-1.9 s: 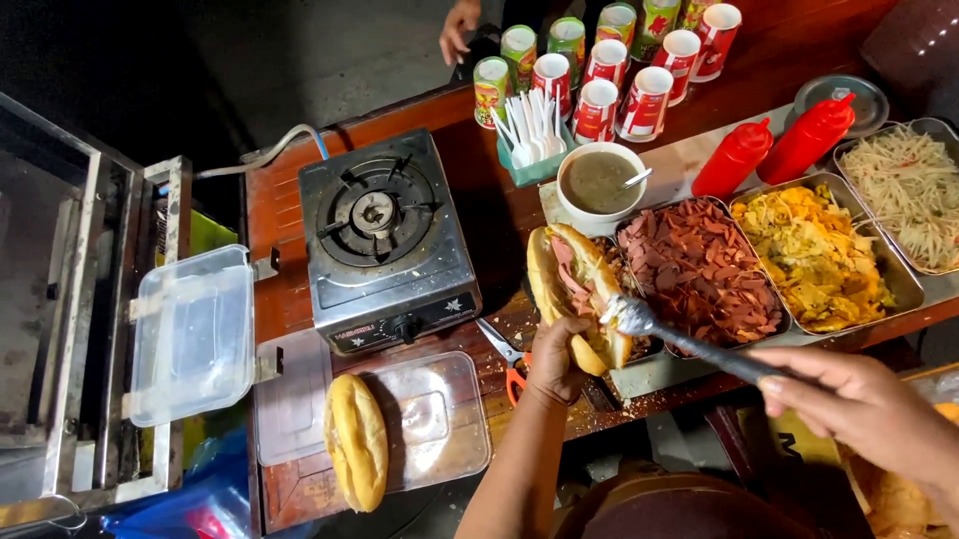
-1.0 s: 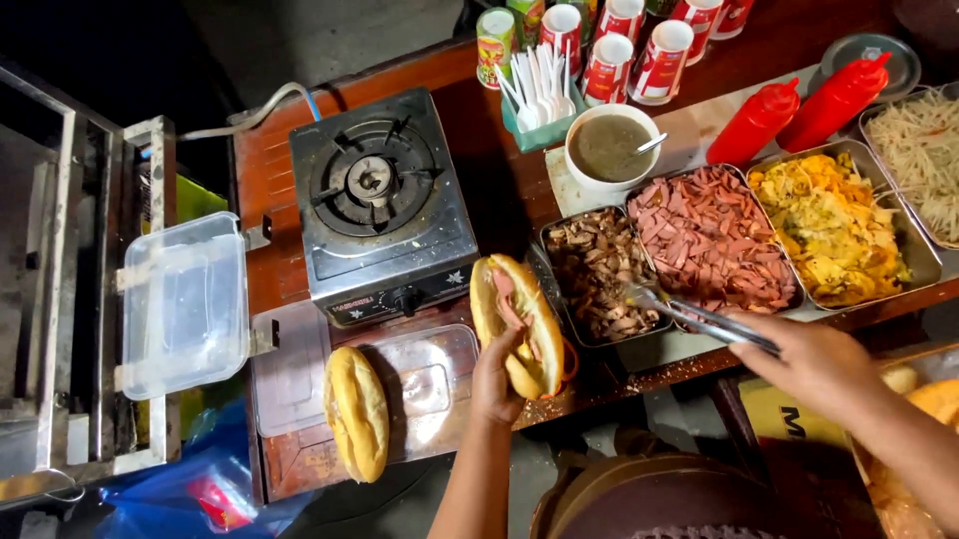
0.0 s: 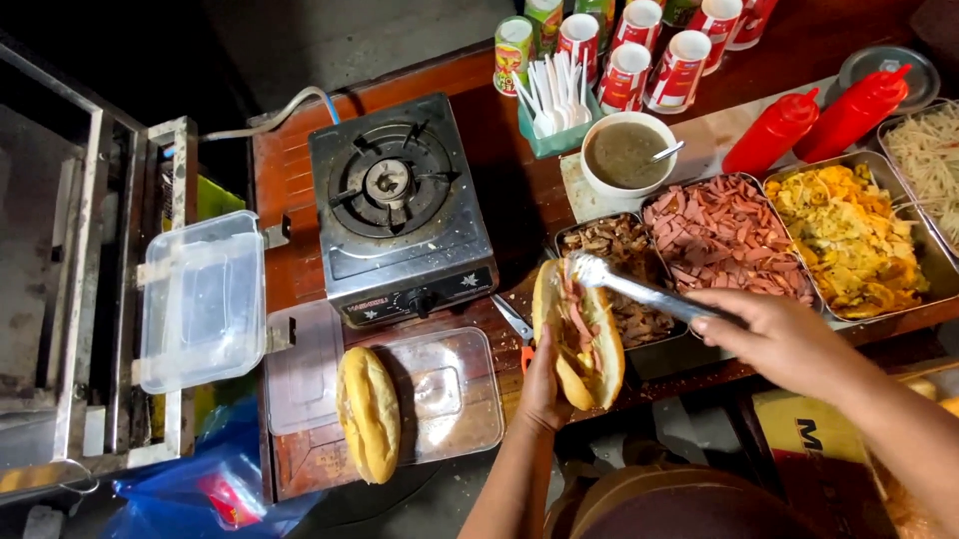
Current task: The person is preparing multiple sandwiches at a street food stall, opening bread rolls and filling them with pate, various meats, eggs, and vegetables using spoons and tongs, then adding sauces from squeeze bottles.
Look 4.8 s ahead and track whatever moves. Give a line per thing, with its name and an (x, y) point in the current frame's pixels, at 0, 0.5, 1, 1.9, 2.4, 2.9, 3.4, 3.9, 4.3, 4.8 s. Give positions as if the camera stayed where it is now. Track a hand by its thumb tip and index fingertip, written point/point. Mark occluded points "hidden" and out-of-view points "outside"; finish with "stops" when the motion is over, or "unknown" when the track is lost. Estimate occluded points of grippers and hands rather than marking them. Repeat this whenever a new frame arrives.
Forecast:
metal tongs with black handle: (653, 296) (678, 326) (696, 321) (675, 328) (669, 341) (710, 326) (692, 330) (681, 307) (705, 281) (685, 322)
bread roll filled with meat: (578, 332) (546, 344) (555, 336) (539, 341) (564, 322) (539, 332) (554, 319) (572, 297) (581, 301) (561, 294)
left hand: (549, 325)/(591, 319) (522, 336)/(552, 328) (528, 331)/(559, 319) (512, 336)/(542, 325) (535, 317)/(566, 301) (511, 330)/(539, 313) (521, 316)/(558, 293) (556, 303)/(576, 292) (601, 323)/(588, 281) (567, 308)/(564, 288)
right hand: (706, 330)/(685, 298) (732, 355)/(706, 316) (743, 349)/(725, 317) (733, 360)/(709, 321) (733, 370)/(706, 337) (745, 356)/(737, 312) (767, 361)/(739, 330) (757, 345)/(721, 309) (768, 318)/(732, 300) (744, 360)/(721, 318)

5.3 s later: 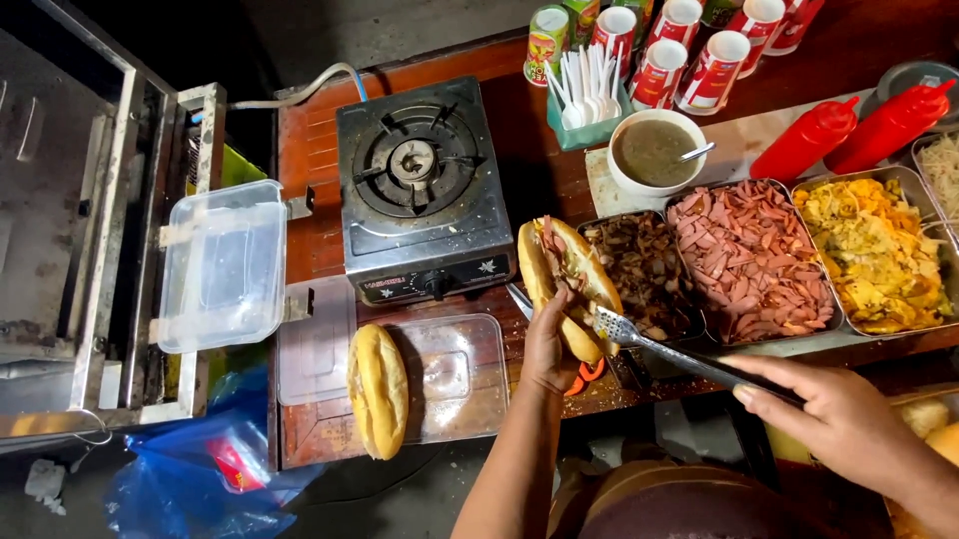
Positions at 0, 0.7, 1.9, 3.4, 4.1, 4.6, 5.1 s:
metal tongs with black handle: (686, 359) (697, 348) (712, 325) (726, 304) (664, 310) (645, 293) (652, 290)
bread roll filled with meat: (569, 287) (570, 291) (569, 291) (562, 296) (564, 309) (555, 307) (575, 314)
left hand: (568, 290)/(573, 281) (587, 315)/(567, 279) (579, 314)/(562, 288) (581, 316)/(564, 291) (523, 298)/(569, 267) (510, 301)/(562, 263) (517, 302)/(581, 260)
right hand: (745, 397)/(721, 365) (756, 390)/(733, 350) (789, 373)/(763, 331) (803, 361)/(773, 320) (717, 370)/(706, 316) (695, 351)/(687, 299) (704, 350)/(697, 296)

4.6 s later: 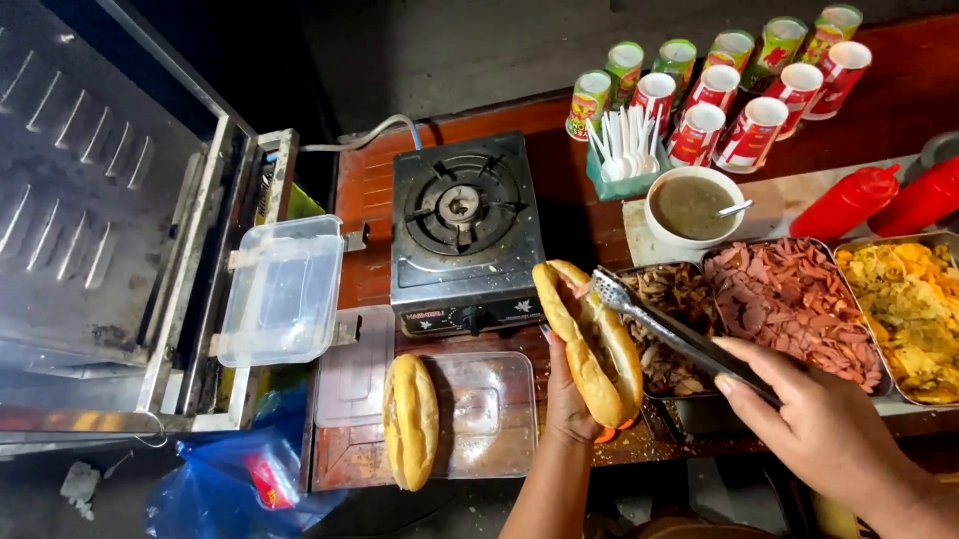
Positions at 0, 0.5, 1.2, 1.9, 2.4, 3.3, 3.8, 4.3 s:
metal tongs with black handle: (679, 334) (686, 330) (695, 317) (761, 320) stops
bread roll filled with meat: (589, 341) (610, 344) (646, 331) (690, 296) (747, 248) (853, 196) (831, 211) (692, 322)
red squeeze bottle: (844, 204) (844, 204) (844, 204) (844, 204) (864, 187) (948, 114) (877, 155) hidden
left hand: (546, 332)/(597, 300) (554, 332)/(616, 298) (581, 318)/(641, 297) (621, 320)/(636, 309) (655, 292)/(671, 270) (730, 244)/(740, 227) (688, 239)/(728, 223) (628, 323)/(630, 305)
right hand: (729, 394)/(720, 341) (737, 392)/(731, 338) (746, 375)/(731, 330) (793, 262)/(771, 231) (864, 212)/(861, 177) (891, 165)/(908, 111) (859, 166)/(842, 170) (750, 255)/(721, 223)

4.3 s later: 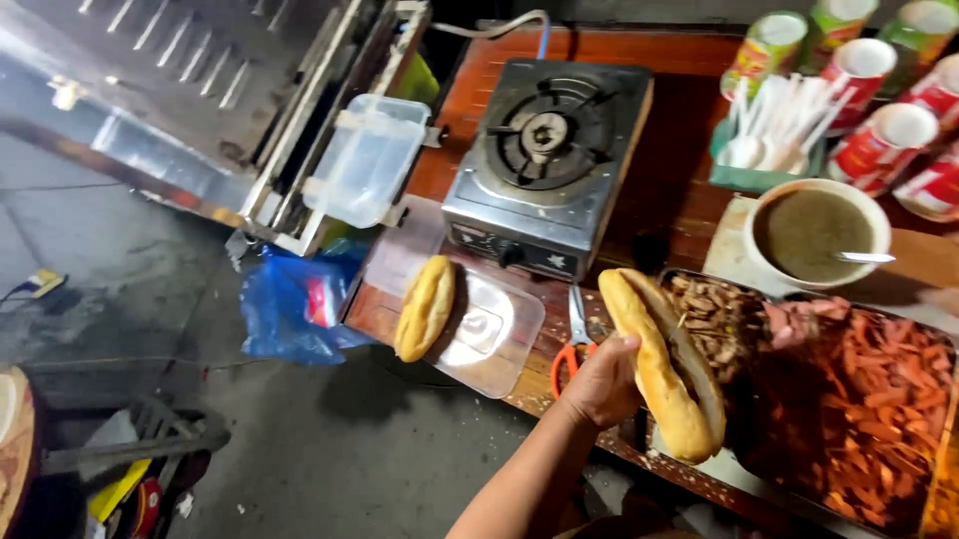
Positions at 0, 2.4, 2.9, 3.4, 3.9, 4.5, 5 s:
bread roll filled with meat: (662, 364) hidden hidden hidden (435, 322) stops
pale split bread roll: hidden outside outside outside (762, 522) (690, 417) (658, 466)
right hand: (818, 329)/(820, 277) outside outside outside outside/(816, 496) (657, 445)/(749, 413) (686, 439)/(716, 415)

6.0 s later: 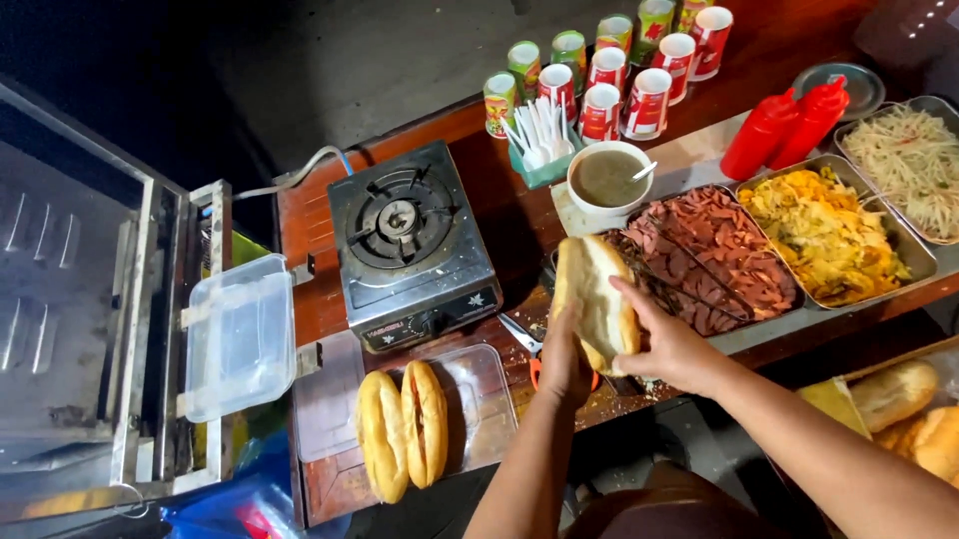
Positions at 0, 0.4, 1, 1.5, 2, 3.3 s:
metal tongs with black handle: (689, 271) (689, 271) (689, 271) (689, 271) hidden (724, 252)
pale split bread roll: (596, 302) (580, 291) (572, 248) (573, 231) (590, 225) (596, 302)
metal spoon: (643, 172) (643, 172) (627, 179) (637, 171) (596, 171) (645, 167)
left hand: (579, 293)/(581, 289) (542, 291)/(569, 278) (541, 247)/(561, 241) (545, 229)/(564, 227) (559, 223)/(577, 222) (575, 300)/(595, 299)
right hand: (616, 372)/(611, 278) (649, 262)/(643, 249) (632, 170)/(630, 171) (663, 145)/(662, 152) (604, 158)/(598, 161) (769, 285)/(761, 251)

